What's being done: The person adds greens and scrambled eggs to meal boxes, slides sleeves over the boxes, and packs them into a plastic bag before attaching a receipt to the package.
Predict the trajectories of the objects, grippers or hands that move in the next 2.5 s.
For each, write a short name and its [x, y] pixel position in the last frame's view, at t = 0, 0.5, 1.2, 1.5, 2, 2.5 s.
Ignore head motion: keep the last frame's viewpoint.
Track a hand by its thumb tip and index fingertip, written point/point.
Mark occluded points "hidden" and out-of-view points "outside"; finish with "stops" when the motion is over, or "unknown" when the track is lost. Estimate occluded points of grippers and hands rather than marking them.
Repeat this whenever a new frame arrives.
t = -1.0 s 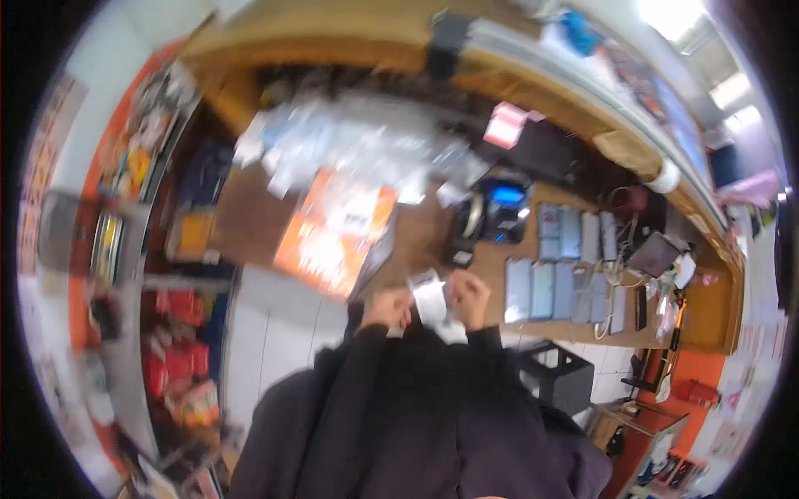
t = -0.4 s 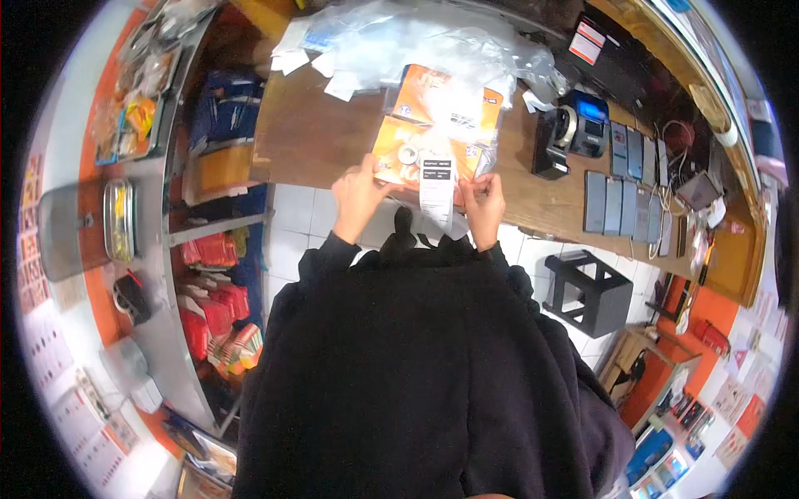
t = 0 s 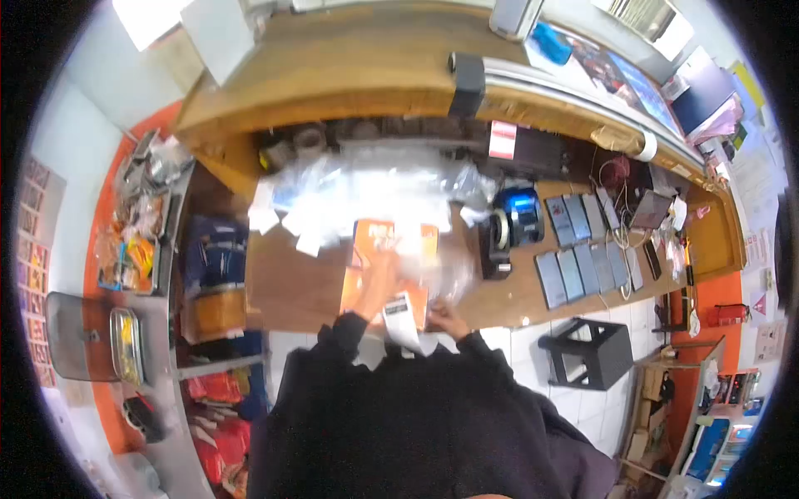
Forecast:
orange meal boxes in clear plastic bag: [395, 268] [374, 160] [361, 22] [378, 17] [359, 18] [359, 18]
white paper receipt: [401, 321] [522, 198] [434, 3] [427, 1] [379, 18] hidden
left hand: [407, 280]/[400, 249] [232, 50]/[247, 110] [329, 77]/[305, 9] [362, 28]/outside [244, 298]/[249, 299] [245, 486]/[231, 479]
right hand: [430, 309]/[429, 313] [448, 324]/[451, 207] [472, 153]/[467, 117] [487, 222]/[483, 195] [371, 294]/[364, 278] [128, 366]/[127, 370]

